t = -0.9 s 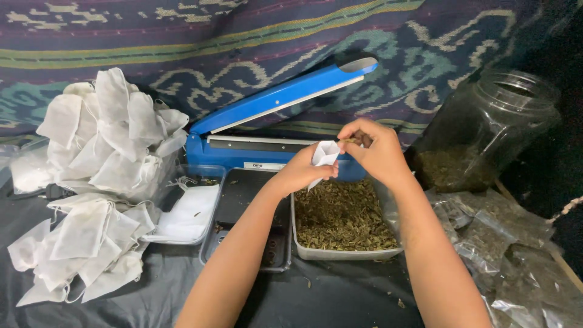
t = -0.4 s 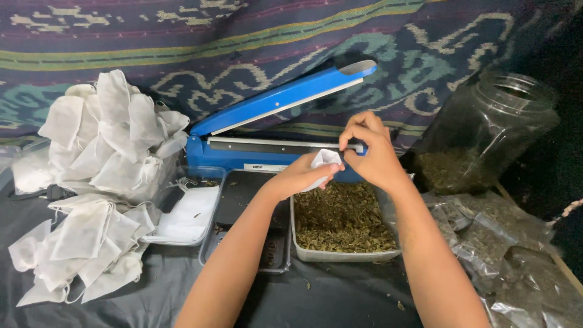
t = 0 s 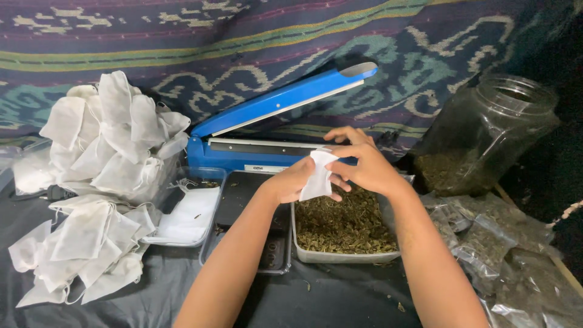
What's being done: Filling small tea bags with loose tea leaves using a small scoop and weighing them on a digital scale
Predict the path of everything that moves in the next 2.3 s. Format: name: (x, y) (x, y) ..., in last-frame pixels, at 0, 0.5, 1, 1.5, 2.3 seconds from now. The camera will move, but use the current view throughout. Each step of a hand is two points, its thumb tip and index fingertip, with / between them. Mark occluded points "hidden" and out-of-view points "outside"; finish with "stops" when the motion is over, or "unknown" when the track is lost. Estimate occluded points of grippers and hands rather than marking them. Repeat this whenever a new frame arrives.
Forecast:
small white tea bag: (318, 176) (326, 171) (303, 156) (258, 181) (253, 188)
left hand: (311, 159)/(349, 161) (342, 181)/(349, 167) (312, 142)/(301, 149) (266, 178)/(274, 172) (251, 192)/(236, 187)
right hand: (329, 167)/(329, 164) (326, 173)/(327, 171) (338, 144)/(333, 137) (333, 157)/(326, 144) (331, 158)/(325, 145)

